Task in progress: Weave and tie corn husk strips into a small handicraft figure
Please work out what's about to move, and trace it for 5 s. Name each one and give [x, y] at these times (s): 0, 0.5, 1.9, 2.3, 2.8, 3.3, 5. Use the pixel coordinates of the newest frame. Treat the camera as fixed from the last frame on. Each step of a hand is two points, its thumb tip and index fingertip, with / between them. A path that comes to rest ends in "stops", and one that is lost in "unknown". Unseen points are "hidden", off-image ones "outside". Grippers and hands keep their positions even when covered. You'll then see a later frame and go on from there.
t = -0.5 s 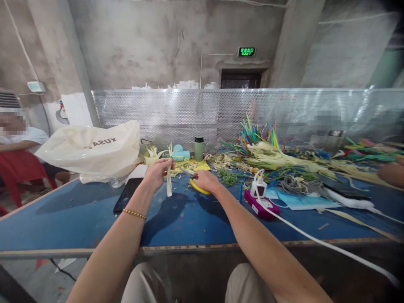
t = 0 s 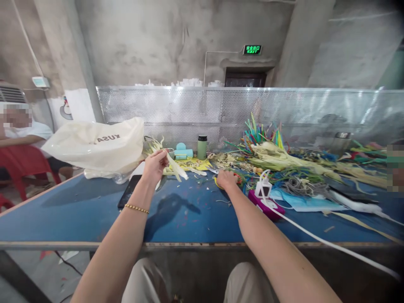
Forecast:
pale woven corn husk strips: [170, 161] [176, 149] [197, 163] [178, 164] [180, 167] [180, 169] [184, 171]
short pale corn husk strip: [199, 173] [197, 171] [220, 159] [192, 170] [200, 182] [198, 180] [202, 157]
left hand: [169, 151]/[168, 151] [172, 151]/[170, 151] [191, 170]/[190, 177] [191, 163]/[194, 162] [195, 168]/[194, 169] [192, 169]/[190, 169] [197, 174]/[195, 176]
right hand: [218, 177]/[218, 174] [201, 167]/[202, 173] [219, 149]/[221, 158] [194, 157]/[192, 162] [195, 164]/[196, 167] [193, 169]/[199, 174] [195, 165]/[199, 169]

